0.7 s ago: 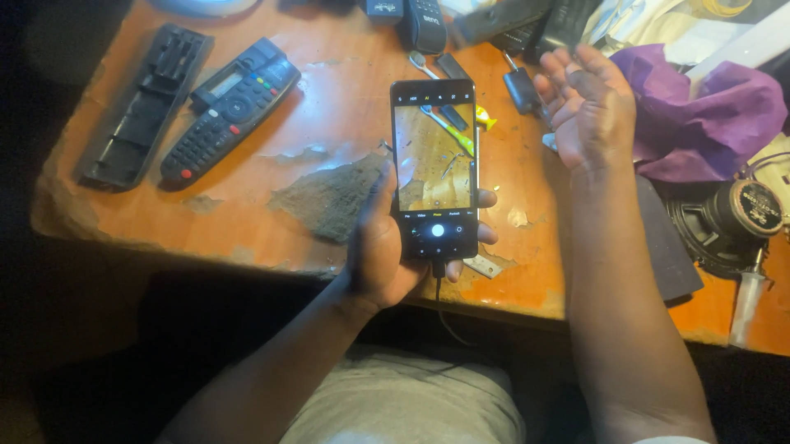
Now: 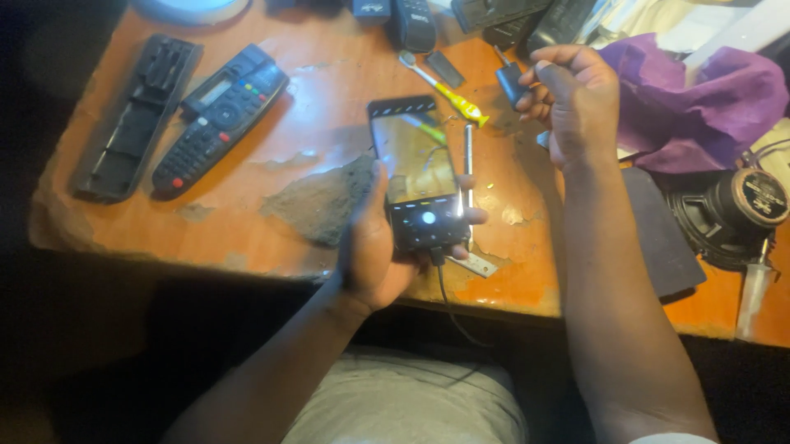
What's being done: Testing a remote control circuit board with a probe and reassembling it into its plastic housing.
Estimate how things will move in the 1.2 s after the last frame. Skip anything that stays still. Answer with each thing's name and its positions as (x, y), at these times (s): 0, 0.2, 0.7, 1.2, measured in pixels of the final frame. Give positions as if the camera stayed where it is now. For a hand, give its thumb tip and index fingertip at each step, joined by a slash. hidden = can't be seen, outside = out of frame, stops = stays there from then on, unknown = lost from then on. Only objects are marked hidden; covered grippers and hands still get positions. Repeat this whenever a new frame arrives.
black smartphone with charging cable: (417, 173) (421, 177) (453, 178) (454, 177)
left hand: (382, 159)/(471, 179) (412, 172)/(468, 187) (434, 204)/(421, 168) (422, 98)/(427, 90)

